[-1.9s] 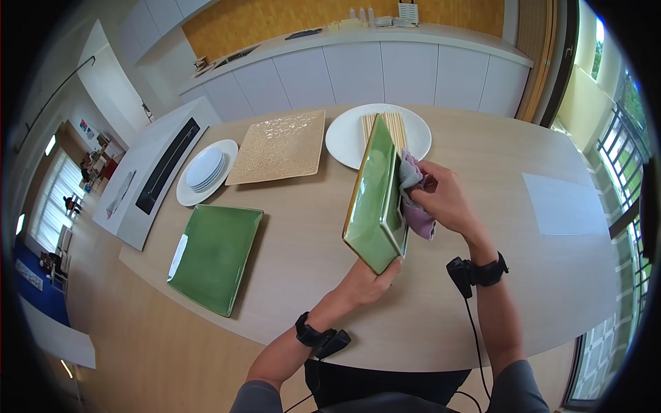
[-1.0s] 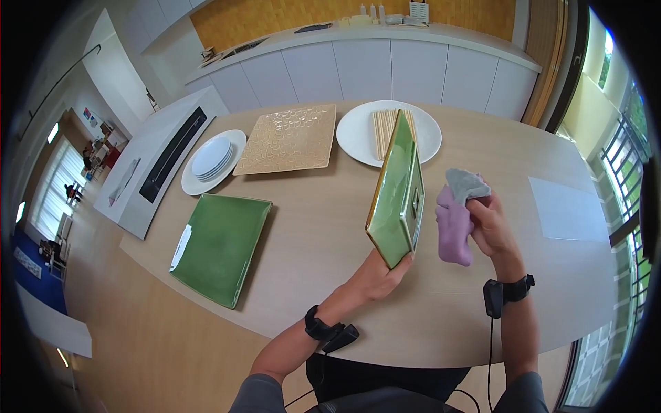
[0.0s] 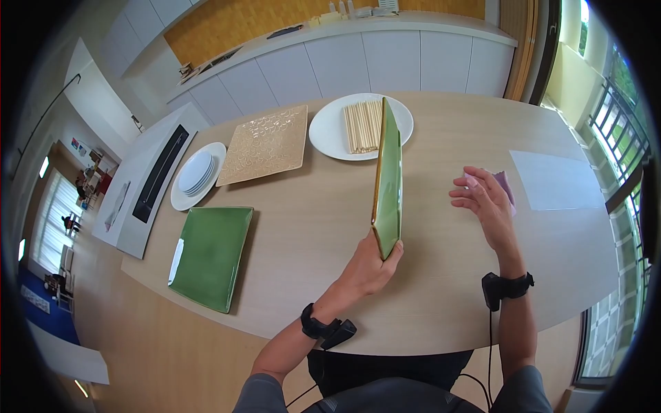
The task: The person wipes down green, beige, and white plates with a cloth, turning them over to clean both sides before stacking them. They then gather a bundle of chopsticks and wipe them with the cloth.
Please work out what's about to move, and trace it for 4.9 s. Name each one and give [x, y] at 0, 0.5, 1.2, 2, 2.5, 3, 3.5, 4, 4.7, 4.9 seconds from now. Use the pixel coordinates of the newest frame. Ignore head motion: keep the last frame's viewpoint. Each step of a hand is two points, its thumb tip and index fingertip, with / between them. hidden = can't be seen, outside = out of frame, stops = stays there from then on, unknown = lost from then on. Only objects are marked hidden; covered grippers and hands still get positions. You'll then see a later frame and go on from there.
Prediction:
small green square plate: [387, 181] [451, 204] [458, 215] [451, 223] [448, 223] [467, 222] [557, 237] [578, 233] [590, 233] [591, 234]
left hand: [398, 242]/[397, 232] [420, 262]/[439, 211] [440, 272]/[436, 228] [388, 222]/[385, 213] [385, 223]/[389, 223] [401, 218]/[403, 213] [530, 227]/[525, 223] [561, 228]/[558, 229] [577, 233]/[574, 235] [579, 235]/[575, 235]
right hand: [472, 179]/[466, 171] [502, 178]/[478, 174] [490, 196]/[482, 193] [484, 197]/[479, 205] [481, 198]/[473, 202] [498, 203]/[492, 201] [576, 228]/[571, 227] [595, 228]/[592, 228] [605, 227]/[603, 231] [605, 227]/[603, 231]

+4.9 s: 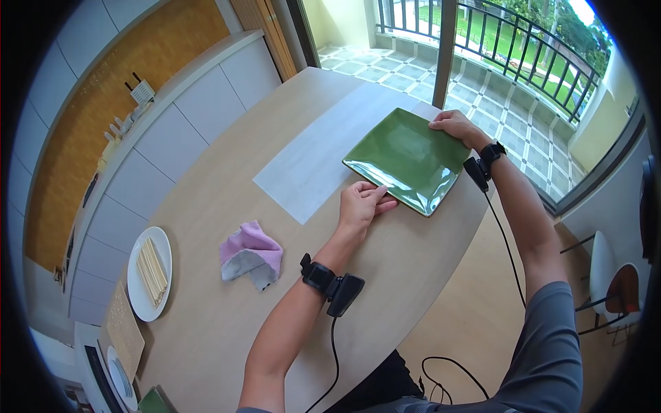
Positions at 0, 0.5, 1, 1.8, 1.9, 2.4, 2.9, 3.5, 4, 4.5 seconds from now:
pink and gray cloth: [250, 255] [250, 255] [250, 255] [242, 255] [222, 285] [186, 361] [187, 361] [187, 362] [187, 358] [178, 364]
left hand: [385, 185]/[384, 187] [387, 187]/[385, 188] [372, 195]/[371, 197] [182, 345]/[192, 343] [182, 350]/[191, 346] [181, 351]/[193, 344] [178, 351]/[191, 345] [179, 355]/[188, 345] [176, 354]/[189, 344] [149, 366]/[150, 357]
right hand: [430, 124]/[433, 129] [429, 124]/[432, 127] [431, 114]/[435, 117] [256, 248]/[267, 226] [235, 277]/[242, 257] [189, 349]/[194, 351] [191, 356]/[187, 336] [192, 360]/[190, 345] [195, 357]/[195, 348] [182, 355]/[180, 344]

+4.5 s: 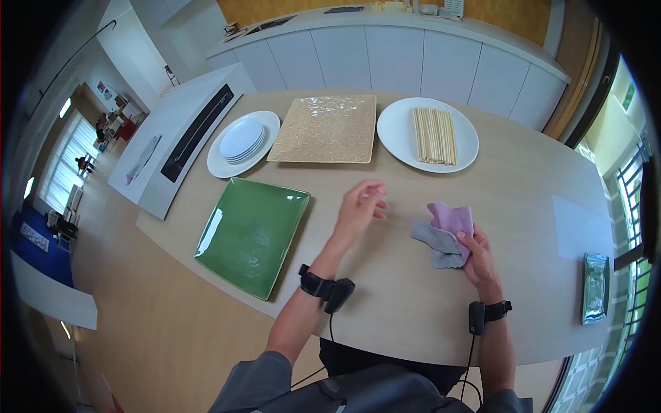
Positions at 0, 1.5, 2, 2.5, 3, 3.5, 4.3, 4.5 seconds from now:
large green square plate: [252, 234] [251, 235] [273, 239] [436, 247] [473, 250] stops
pink and gray cloth: [446, 233] [297, 267] [332, 278] [499, 279] [530, 273] stops
left hand: [381, 190]/[384, 185] [218, 210]/[218, 216] [227, 211]/[224, 220] [372, 217]/[367, 226] [420, 227]/[415, 235] [423, 227]/[415, 236] [421, 230]/[411, 239] [421, 217]/[414, 225]
right hand: [458, 233]/[453, 220] [290, 237]/[289, 244] [327, 240]/[326, 249] [496, 240]/[495, 250] [525, 238]/[526, 248] [526, 238]/[525, 248] [522, 239]/[517, 247] [528, 238]/[523, 242]

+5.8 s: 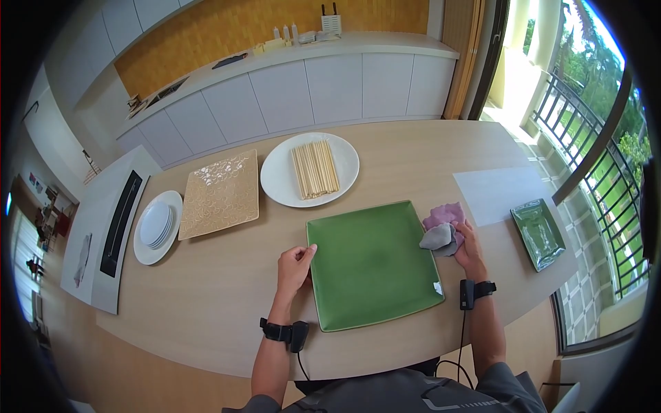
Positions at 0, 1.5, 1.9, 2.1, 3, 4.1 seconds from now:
pink and gray cloth: [442, 229] [340, 254] [352, 227] [368, 229] [344, 274] [387, 244]
right hand: [455, 223]/[453, 214] [362, 277]/[343, 270] [368, 251]/[353, 236] [380, 250]/[369, 233] [359, 298]/[343, 281] [396, 261]/[387, 246]

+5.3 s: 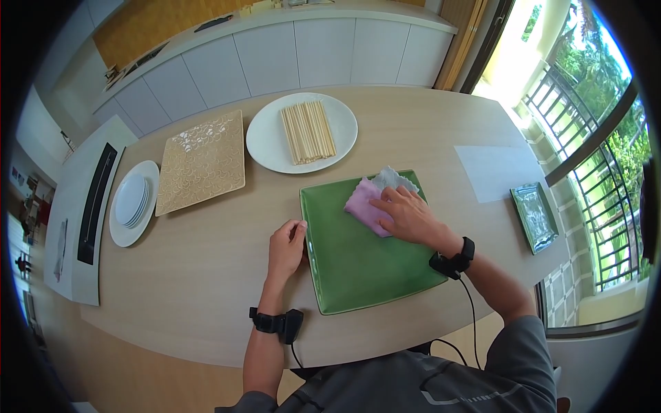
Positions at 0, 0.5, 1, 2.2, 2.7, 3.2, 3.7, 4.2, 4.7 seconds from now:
pink and gray cloth: [378, 199] [408, 227] [366, 269] [378, 207] [378, 247] [340, 233] [360, 206] [398, 224] [376, 265]
right hand: [383, 220]/[374, 205] [418, 247]/[408, 235] [390, 290]/[370, 281] [385, 227]/[377, 213] [387, 264]/[387, 257] [353, 254]/[341, 242] [371, 226]/[359, 210] [420, 234]/[401, 223] [399, 271]/[380, 263]

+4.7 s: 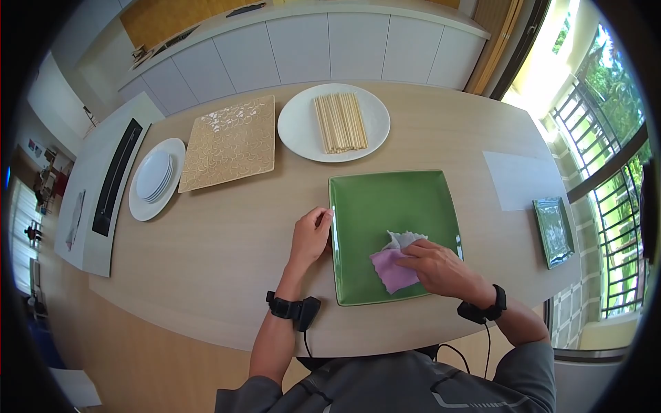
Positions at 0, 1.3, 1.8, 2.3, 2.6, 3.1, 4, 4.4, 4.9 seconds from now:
pink and gray cloth: [399, 261] [426, 205] [419, 253] [393, 237] [403, 221] [430, 229] [353, 230] [370, 194] [424, 211]
right hand: [420, 269]/[403, 260] [432, 222]/[428, 207] [430, 269]/[427, 258] [407, 256]/[397, 240] [412, 239]/[408, 224] [437, 247]/[436, 236] [364, 252]/[353, 233] [375, 218]/[369, 198] [428, 229]/[426, 214]

